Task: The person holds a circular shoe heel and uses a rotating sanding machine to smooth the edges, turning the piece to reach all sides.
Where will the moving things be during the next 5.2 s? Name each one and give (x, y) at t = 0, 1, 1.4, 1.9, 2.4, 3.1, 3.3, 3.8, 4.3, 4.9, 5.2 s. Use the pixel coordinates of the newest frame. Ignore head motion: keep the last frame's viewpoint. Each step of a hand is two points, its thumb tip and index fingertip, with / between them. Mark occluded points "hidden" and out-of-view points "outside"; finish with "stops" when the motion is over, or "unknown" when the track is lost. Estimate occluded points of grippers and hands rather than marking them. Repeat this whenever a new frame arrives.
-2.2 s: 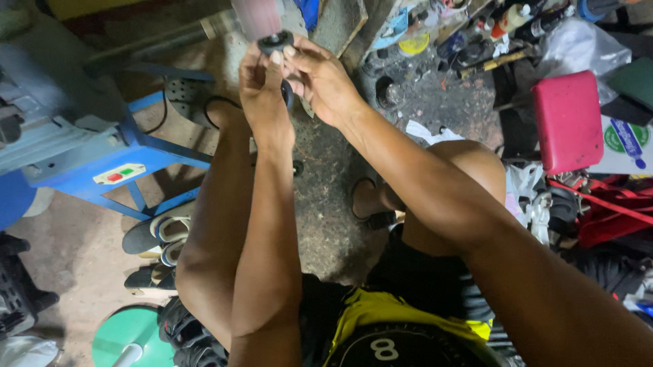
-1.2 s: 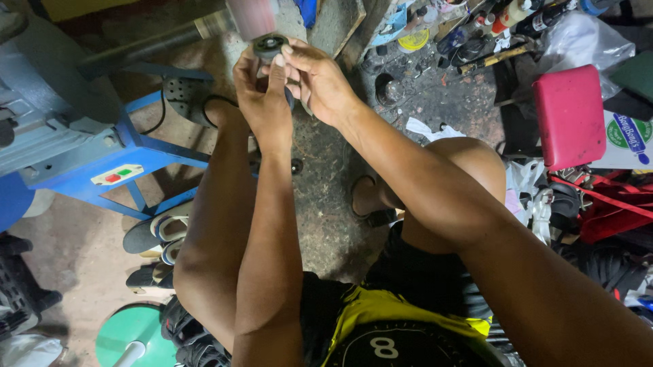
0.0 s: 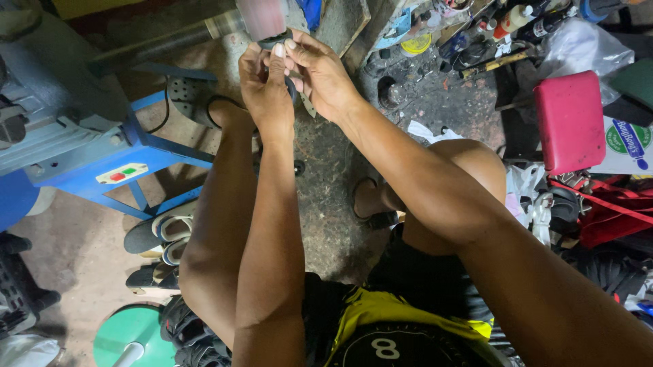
black spoked wheel: (274, 40) (274, 39) (273, 38) (274, 39) (281, 47) (317, 72) (321, 74) (323, 76) (338, 68) stops
black spoked wheel: (291, 90) (289, 90) (289, 89) (289, 89) (295, 105) (286, 95) (288, 94) (293, 95) (301, 124) (295, 101) (297, 101)
left hand: (277, 51)/(267, 43) (274, 50)/(267, 44) (274, 52)/(266, 42) (272, 48)/(268, 43) (281, 67)/(275, 53) (305, 85)/(302, 64) (310, 83)/(306, 70) (314, 83)/(309, 76) (295, 86)/(298, 85) (330, 76)/(318, 51) (331, 75)/(320, 62)
right hand: (290, 42)/(281, 38) (287, 42)/(279, 38) (288, 43)/(279, 38) (285, 42)/(275, 35) (297, 58)/(285, 45) (334, 80)/(315, 52) (339, 78)/(317, 55) (342, 72)/(317, 61) (362, 59)/(323, 56) (360, 69)/(327, 40) (359, 58)/(324, 48)

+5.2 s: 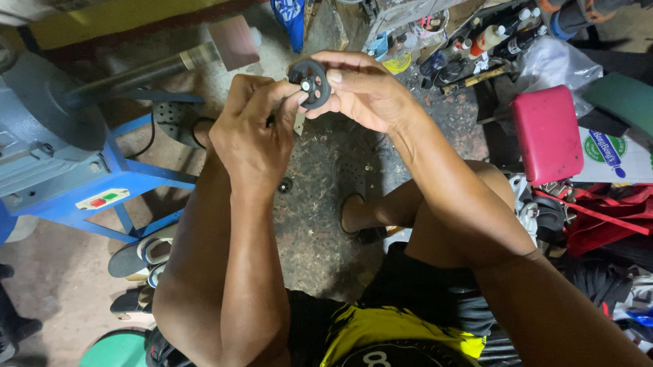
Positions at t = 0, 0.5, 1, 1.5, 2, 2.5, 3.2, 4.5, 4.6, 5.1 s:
black spoked wheel: (309, 84) (307, 61) (305, 69) (306, 85) (310, 101) (307, 90) (312, 101) (283, 77) (279, 79) (258, 72)
black spoked wheel: (271, 119) (276, 138) (262, 118) (265, 118) (273, 114) (272, 121) (269, 112) (261, 110) (259, 109) (244, 107)
left hand: (305, 93)/(293, 81) (260, 91)/(268, 110) (295, 91)/(284, 66) (298, 95)/(288, 83) (299, 99)/(290, 95) (301, 98)/(291, 85) (301, 103)/(298, 102) (289, 94)/(267, 78) (284, 92)/(265, 77) (260, 82)/(245, 70)
right hand: (331, 76)/(299, 66) (316, 92)/(309, 40) (315, 102)/(313, 31) (318, 114)/(306, 49) (327, 106)/(302, 82) (321, 92)/(301, 70) (320, 97)/(305, 82) (303, 80)/(286, 73) (297, 83)/(284, 77) (274, 78)/(265, 75)

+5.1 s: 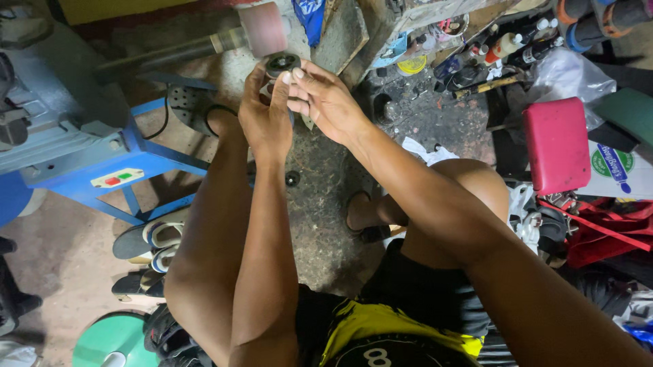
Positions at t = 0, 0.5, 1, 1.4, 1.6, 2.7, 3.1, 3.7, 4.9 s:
black spoked wheel: (283, 65) (279, 54) (279, 53) (279, 57) (278, 54) (277, 53) (276, 52) (277, 52) (311, 72)
black spoked wheel: (265, 99) (290, 107) (290, 107) (292, 111) (290, 108) (289, 107) (286, 106) (286, 106) (300, 131)
left hand: (284, 75)/(269, 62) (278, 67)/(269, 57) (278, 64)/(273, 58) (282, 69)/(275, 57) (279, 66)/(271, 52) (278, 65)/(273, 52) (273, 61)/(269, 49) (274, 63)/(272, 52) (303, 91)/(293, 76)
right hand: (298, 72)/(288, 69) (293, 62)/(285, 61) (293, 61)/(287, 58) (293, 66)/(284, 60) (291, 63)/(284, 61) (289, 62)/(279, 54) (287, 58)/(283, 57) (288, 59)/(278, 53) (322, 85)/(308, 59)

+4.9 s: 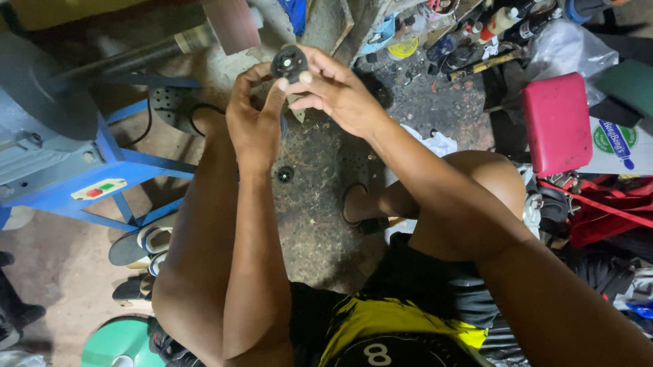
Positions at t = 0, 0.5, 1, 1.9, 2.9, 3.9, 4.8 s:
black spoked wheel: (289, 63) (304, 77) (312, 83) (337, 71) (326, 80) (336, 62) (314, 90)
black spoked wheel: (282, 126) (283, 119) (285, 109) (265, 104) hidden (255, 108) (267, 111)
left hand: (282, 84)/(271, 69) (289, 86)/(286, 68) (304, 91)/(293, 88) (295, 80)/(283, 88) (319, 89)/(309, 83) (280, 74)/(281, 72) (294, 103)/(287, 94)
right hand: (301, 77)/(286, 50) (321, 82)/(296, 62) (330, 75)/(302, 70) (368, 48)/(312, 69) (356, 78)/(304, 62) (376, 54)/(317, 56) (340, 82)/(308, 77)

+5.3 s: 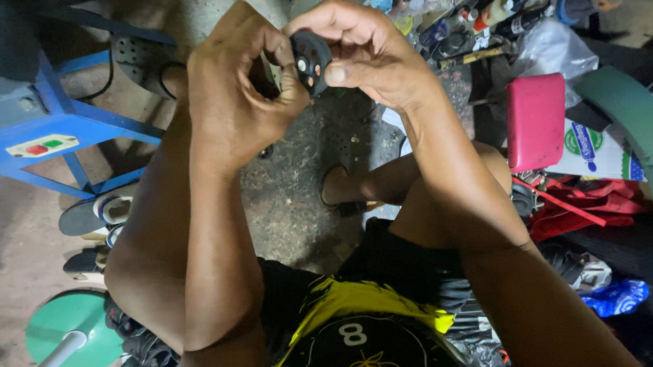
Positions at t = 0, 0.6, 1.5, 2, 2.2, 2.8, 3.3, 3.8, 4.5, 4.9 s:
black spoked wheel: (309, 63) (305, 51) (306, 53) (308, 57) (302, 55) (349, 2) (336, 9) (290, 63) (296, 153) (283, 156)
black spoked wheel: (262, 80) (234, 59) (241, 79) (254, 73) (251, 77) (231, 57) (269, 105) (198, 92) (257, 56) (258, 45)
left hand: (284, 64)/(274, 65) (260, 37)/(253, 48) (284, 61)/(277, 47) (292, 73)/(279, 63) (287, 68)/(278, 68) (255, 28)/(261, 61) (253, 30)/(259, 56) (135, 15)/(207, 28) (218, 50)/(242, 23) (249, 49)/(243, 16)
right hand: (329, 81)/(300, 43) (325, 75)/(300, 22) (319, 89)/(304, 21) (312, 101)/(300, 17) (306, 89)/(296, 9) outside outside/(305, 13) (299, 80)/(291, 58) (291, 153)/(304, 131) (285, 59)/(273, 31)

